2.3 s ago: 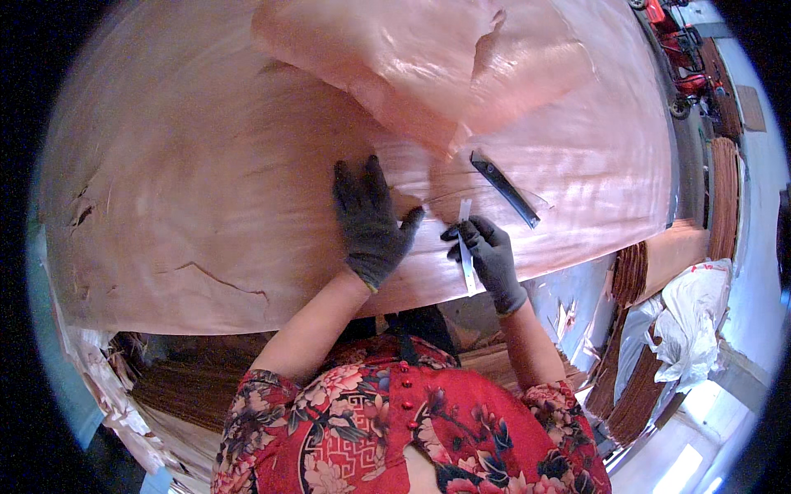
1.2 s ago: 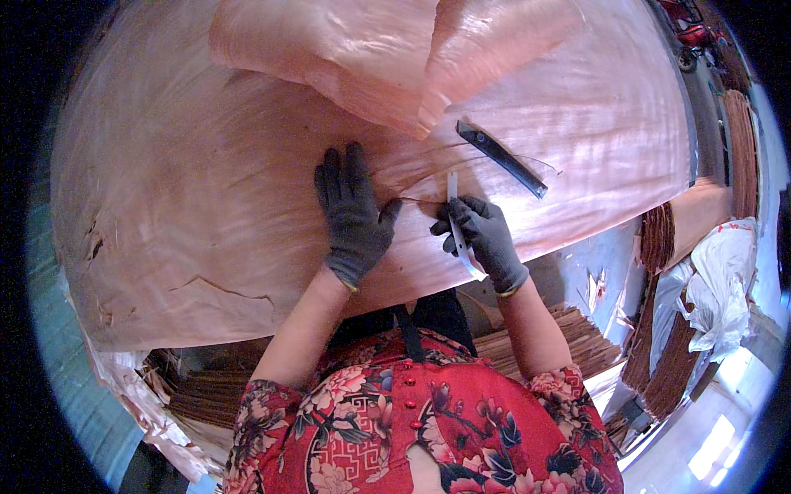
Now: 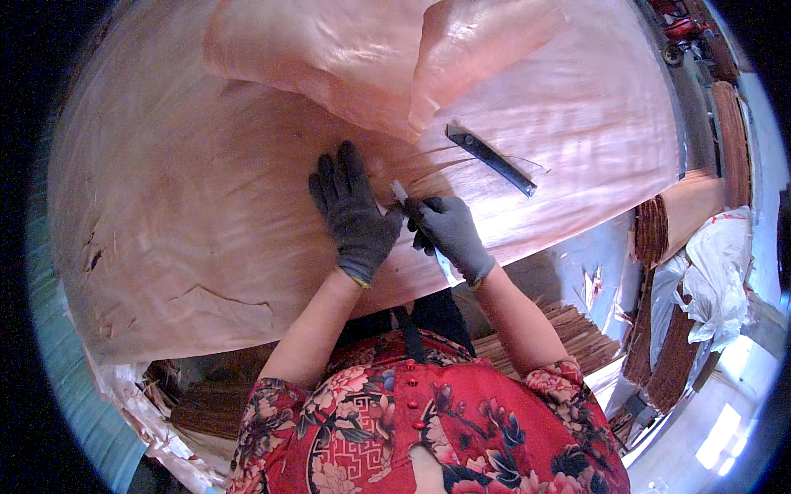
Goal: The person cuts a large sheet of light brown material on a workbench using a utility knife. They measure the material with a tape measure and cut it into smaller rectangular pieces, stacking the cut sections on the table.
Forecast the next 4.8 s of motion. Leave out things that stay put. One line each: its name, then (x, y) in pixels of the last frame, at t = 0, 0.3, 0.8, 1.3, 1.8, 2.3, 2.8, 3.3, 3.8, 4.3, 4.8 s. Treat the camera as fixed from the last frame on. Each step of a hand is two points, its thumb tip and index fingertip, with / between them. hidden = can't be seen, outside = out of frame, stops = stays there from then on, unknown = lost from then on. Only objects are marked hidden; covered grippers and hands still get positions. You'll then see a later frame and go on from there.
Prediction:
black utility knife: (491, 159) (491, 159) (491, 159) (491, 159) (491, 159) (492, 153) (488, 110) stops
white tape strip: (424, 232) (426, 231) (432, 235) (438, 248) (521, 219) (539, 229) (528, 210) (535, 208) (523, 207) (530, 203) (530, 213)
left hand: (400, 200)/(350, 147) (399, 196)/(350, 146) (393, 182)/(345, 141) (449, 171)/(451, 135) (444, 174)/(444, 138) (470, 140)/(500, 125) (496, 183)/(511, 141) (486, 169)/(490, 126) (493, 183)/(503, 141) (491, 191)/(504, 149) (495, 189)/(520, 156)
right hand: (410, 200)/(415, 226) (407, 199)/(415, 223) (417, 210)/(431, 235) (419, 227)/(426, 240) (512, 215)/(512, 212) (537, 228)/(527, 217) (527, 200)/(513, 201) (532, 183)/(521, 190) (525, 189)/(513, 189) (531, 172)/(520, 183) (521, 162)/(519, 190)

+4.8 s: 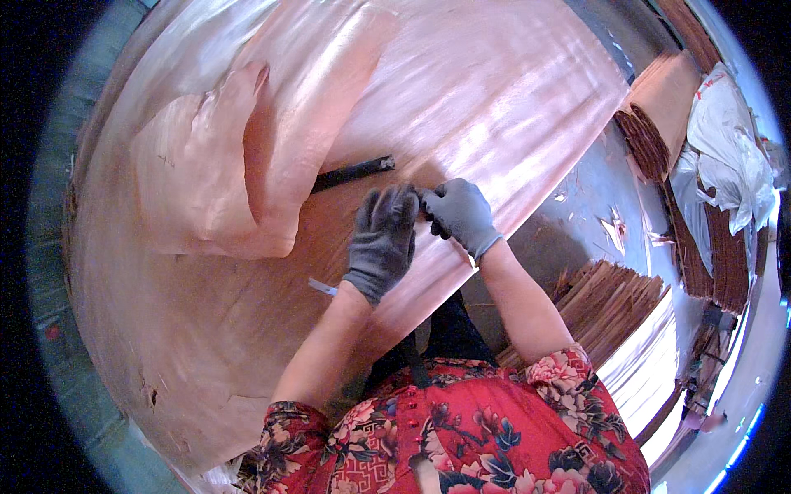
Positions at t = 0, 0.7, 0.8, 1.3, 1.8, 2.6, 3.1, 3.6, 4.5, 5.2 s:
white tape strip: (455, 235) (461, 221) (451, 233) (398, 263) (408, 285) (423, 307) (437, 306) (386, 327) (449, 323) (452, 286)
small light brown veneer sheet: (253, 143) (253, 143) (253, 143) (253, 143) (253, 143) (253, 143) (253, 143) (253, 143) (253, 143) (224, 150)
left hand: (408, 231)/(406, 193) (462, 179)/(456, 136) (465, 180)/(456, 136) (359, 253)/(324, 229) (356, 255)/(361, 223) (360, 274)/(355, 242) (388, 262)/(387, 226) (435, 234)/(425, 191) (303, 332)/(254, 325) (214, 242)/(209, 244)
right hand: (418, 193)/(435, 217) (454, 225)/(456, 236) (451, 244)/(445, 251) (400, 248)/(407, 257) (368, 229)/(392, 242) (394, 250)/(405, 270) (412, 252)/(436, 257) (407, 326)/(410, 326) (450, 234)/(454, 245) (451, 234)/(445, 236)

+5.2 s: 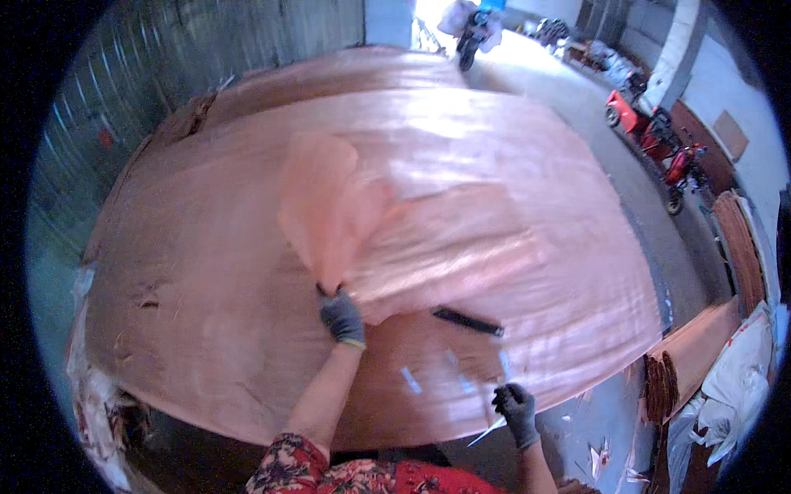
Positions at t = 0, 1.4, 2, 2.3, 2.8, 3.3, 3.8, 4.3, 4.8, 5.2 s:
black utility knife: (468, 321) (475, 309) (549, 329) (498, 355) (228, 381) (218, 383) (202, 334) (193, 261) (139, 293) (128, 287)
white tape strip: (497, 417) (406, 305) stops
small light brown veneer sheet: (395, 235) (239, 321) (216, 328) (214, 335) (203, 376) (167, 377) (166, 356) (166, 320) (165, 326) (159, 327)
left hand: (345, 284)/(335, 281) (153, 349)/(166, 346) (170, 368)/(173, 365) (158, 373)/(161, 369) (138, 390)/(144, 387) (138, 361)/(126, 340) (136, 320)/(127, 290) (139, 290)/(131, 264) (142, 298)/(134, 283) (144, 300)/(140, 285)
right hand: (504, 391)/(498, 391) (484, 291)/(490, 277) (536, 341)/(543, 341) (476, 381)/(488, 367) (227, 388)/(235, 399) (238, 382)/(233, 372) (211, 339)/(205, 329) (200, 266)/(205, 264) (148, 299)/(151, 306) (137, 296)/(141, 294)

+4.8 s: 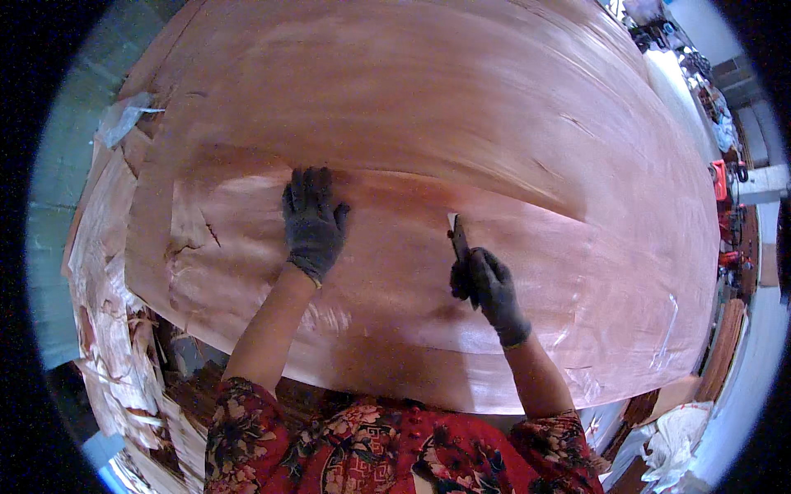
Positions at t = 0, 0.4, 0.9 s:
black utility knife: (461, 243) (413, 214) (383, 213)
small light brown veneer sheet: (371, 253) (344, 250) (344, 250)
left hand: (344, 204)/(331, 170) (358, 214)/(354, 181) (354, 212)/(348, 181)
right hand: (477, 256)/(461, 263) (420, 234)/(412, 222) (384, 229)/(381, 204)

